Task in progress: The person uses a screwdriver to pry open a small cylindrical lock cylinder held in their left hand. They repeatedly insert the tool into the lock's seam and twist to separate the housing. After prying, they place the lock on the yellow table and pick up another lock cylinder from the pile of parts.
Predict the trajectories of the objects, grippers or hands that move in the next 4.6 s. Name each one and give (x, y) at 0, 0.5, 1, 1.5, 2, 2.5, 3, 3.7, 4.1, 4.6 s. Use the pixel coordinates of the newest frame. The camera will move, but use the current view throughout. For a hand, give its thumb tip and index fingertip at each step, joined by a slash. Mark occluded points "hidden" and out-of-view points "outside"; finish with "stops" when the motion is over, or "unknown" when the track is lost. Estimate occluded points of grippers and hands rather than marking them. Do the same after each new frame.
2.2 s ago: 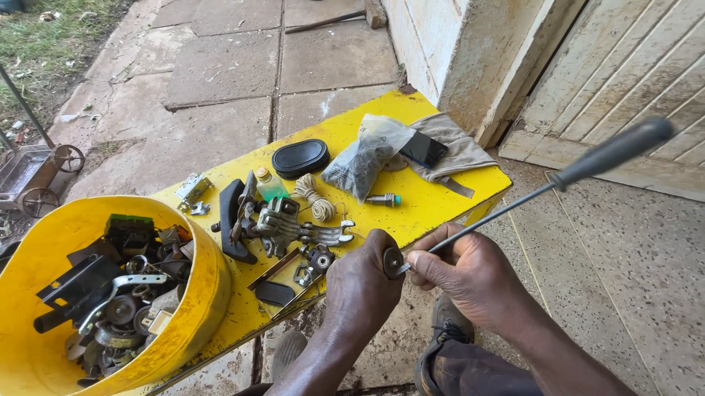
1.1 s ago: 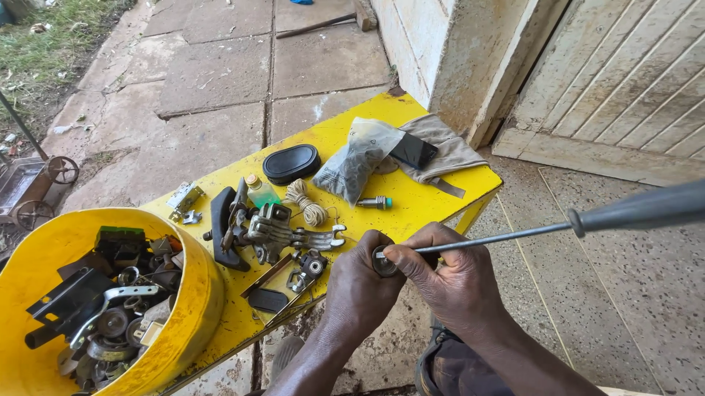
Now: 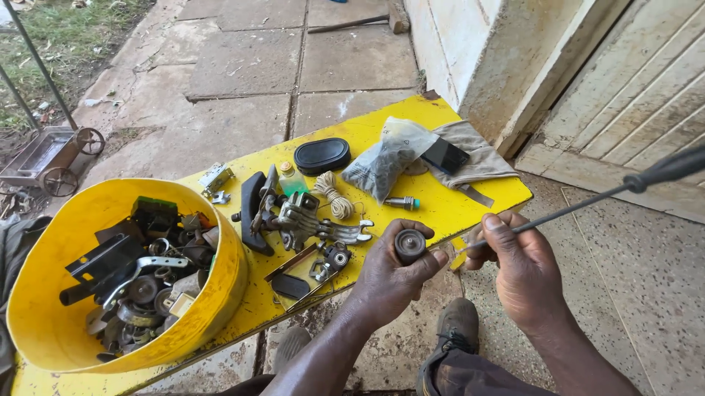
long flathead screwdriver with dark handle: (600, 196) (620, 216) (631, 172) (460, 160) (455, 165) (451, 169) (445, 172) (571, 163) (626, 171) (596, 188)
small dark metal lock cylinder: (410, 245) (417, 250) (422, 250) (428, 252) (440, 249) (443, 248) (438, 251) (424, 260) (429, 263) (429, 266)
left hand: (445, 254)/(430, 239) (453, 261)/(437, 255) (447, 262)/(434, 241) (455, 266)/(434, 233) (458, 270)/(433, 235) (464, 269)/(434, 240) (461, 269)/(423, 246) (452, 262)/(422, 256) (455, 274)/(435, 266) (459, 280)/(436, 270)
right hand: (490, 221)/(480, 238) (482, 220)/(463, 231) (508, 219)/(492, 212) (449, 247)/(442, 234) (464, 239)/(445, 239) (464, 239)/(443, 239) (458, 240)/(443, 243) (506, 218)/(488, 228) (504, 234)/(497, 231) (474, 244)/(473, 235)

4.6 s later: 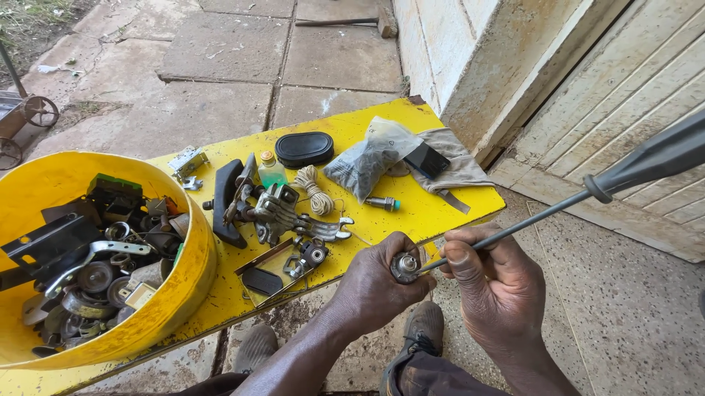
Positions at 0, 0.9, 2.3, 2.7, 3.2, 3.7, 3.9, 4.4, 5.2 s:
long flathead screwdriver with dark handle: (571, 200) (558, 189) (592, 222) (565, 247) (556, 248) (556, 261) (563, 235) (545, 249) (530, 279)
small dark metal lock cylinder: (405, 267) (407, 266) (391, 252) (388, 248) (393, 250) (389, 251) (394, 249) (389, 263) (358, 264)
left hand: (433, 283)/(411, 271) (400, 235)/(429, 279) (379, 222)/(410, 256) (371, 220)/(413, 254) (372, 222)/(417, 254) (365, 226)/(412, 254) (380, 222)/(424, 231) (389, 218)/(407, 252) (330, 196)/(377, 257)
right hand: (452, 247)/(452, 238) (484, 215)/(479, 226) (468, 241)/(472, 232) (438, 260)/(442, 251) (432, 259)/(436, 252) (430, 268)/(433, 257) (441, 252)/(448, 246) (423, 277)/(432, 261) (458, 273)/(424, 267)

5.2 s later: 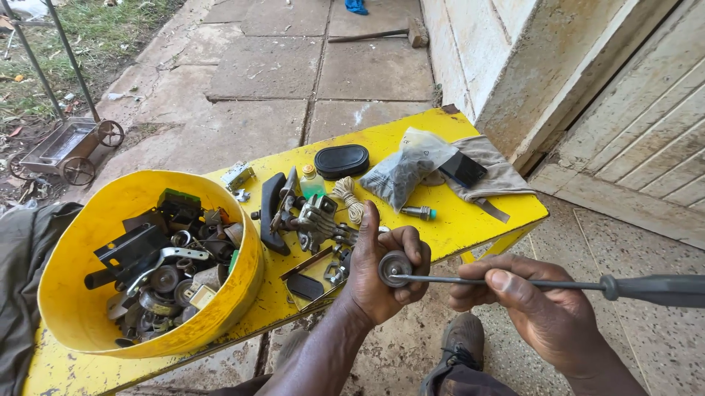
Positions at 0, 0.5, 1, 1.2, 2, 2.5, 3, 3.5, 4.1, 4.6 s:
long flathead screwdriver with dark handle: (573, 285) (555, 304) (576, 294) (568, 286) (586, 322) (576, 312) (576, 321) (581, 311) (572, 304) (531, 244)
small dark metal lock cylinder: (395, 268) (403, 278) (397, 266) (395, 273) (396, 269) (391, 267) (390, 269) (392, 272) (392, 275) (389, 283)
left hand: (368, 204)/(414, 262) (375, 212)/(422, 276) (367, 207)/(417, 259) (371, 206)/(418, 267) (366, 207)/(417, 264) (364, 206)/(413, 260) (387, 213)/(413, 264) (400, 218)/(414, 269) (390, 210)/(417, 269) (373, 209)/(414, 283)
right hand: (496, 278)/(461, 272) (463, 295)/(432, 284) (490, 283)/(455, 283) (492, 281)/(455, 281) (483, 294)/(451, 286) (476, 286)/(444, 281) (469, 294)/(437, 287) (474, 294)/(442, 285) (477, 308)/(441, 314) (484, 271)/(481, 291)

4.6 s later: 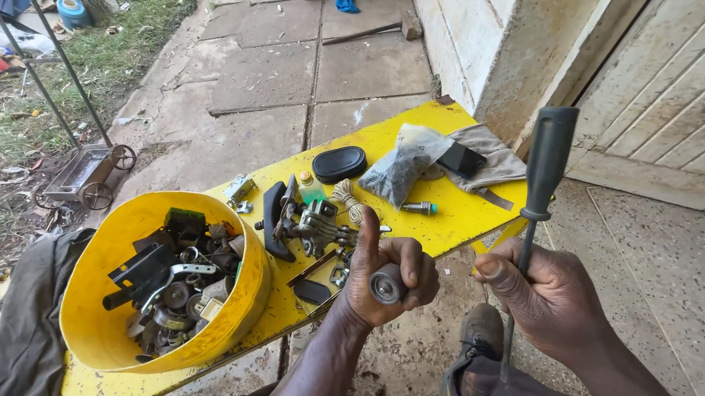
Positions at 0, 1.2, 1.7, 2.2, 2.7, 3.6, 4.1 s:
long flathead screwdriver with dark handle: (530, 233) hidden hidden hidden (546, 216) (593, 231) (634, 240)
small dark metal lock cylinder: (388, 285) (401, 277) (400, 277) (397, 243) (445, 260) (488, 319) (485, 320)
left hand: (367, 212)/(411, 282) (364, 212)/(421, 270) (364, 210)/(421, 268) (370, 200)/(413, 229) (460, 285)/(465, 237) (504, 334)/(510, 319) (504, 337)/(491, 324)

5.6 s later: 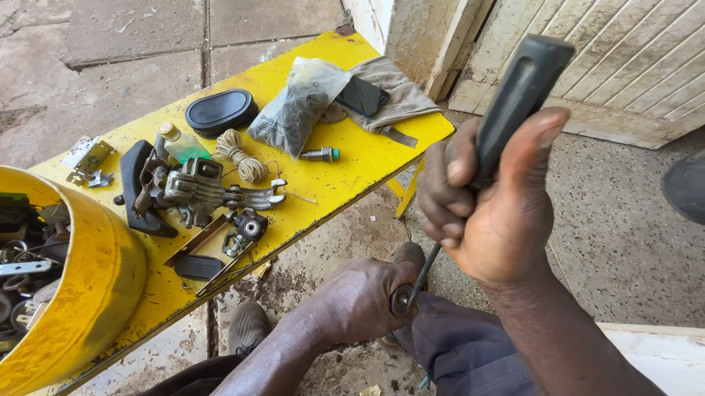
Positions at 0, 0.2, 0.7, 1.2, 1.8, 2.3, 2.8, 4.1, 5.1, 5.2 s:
long flathead screwdriver with dark handle: (477, 185) (439, 202) (480, 184) (495, 184) (498, 181) (488, 177) (423, 159) (386, 174) (396, 180) (394, 179)
small dark metal lock cylinder: (403, 300) (411, 305) (386, 286) (373, 273) (384, 282) (371, 261) (286, 195) (243, 184) (266, 188) (264, 187)
left hand: (411, 311)/(402, 297) (414, 315)/(407, 304) (384, 289)/(380, 291) (376, 294)/(373, 286) (391, 276)/(386, 279) (398, 270)/(378, 265) (323, 178)/(299, 195) (275, 162)/(260, 181) (298, 179)/(277, 185) (296, 179)/(275, 185)
right hand: (551, 132)/(454, 178) (463, 144)/(413, 101) (598, 105)/(486, 122) (668, 111)/(532, 125) (621, 94)/(533, 102) (598, 97)/(537, 104) (497, 108)/(505, 109) (442, 168)/(503, 127) (497, 184)/(531, 132) (491, 183)/(528, 138)

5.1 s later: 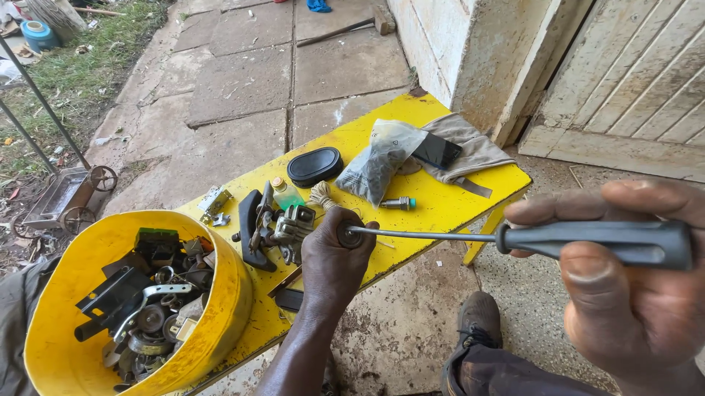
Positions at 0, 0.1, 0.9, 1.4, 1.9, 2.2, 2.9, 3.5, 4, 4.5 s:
long flathead screwdriver with dark handle: (483, 238) (481, 236) (525, 214) (524, 212) (497, 225) (493, 212) (527, 201) (469, 204) (400, 263) (411, 257)
small dark metal lock cylinder: (350, 233) (349, 233) (375, 256) (370, 254) (341, 240) (337, 227) (363, 238) (334, 225) (294, 224) (285, 224)
left hand: (378, 227)/(360, 231) (376, 226)/(359, 231) (399, 252)/(384, 250) (398, 253)/(381, 251) (371, 226)/(354, 234) (369, 217)/(350, 217) (395, 234)/(378, 213) (334, 207)/(355, 204) (251, 199)/(302, 205) (235, 203)/(292, 205)
right hand: (583, 247)/(614, 202) (576, 245)/(612, 206) (595, 162)/(640, 148) (583, 170)/(644, 148) (556, 191)/(619, 190) (571, 191)/(604, 172) (627, 171)/(629, 162) (542, 194)/(530, 189) (425, 287)/(429, 293) (446, 278)/(445, 286)

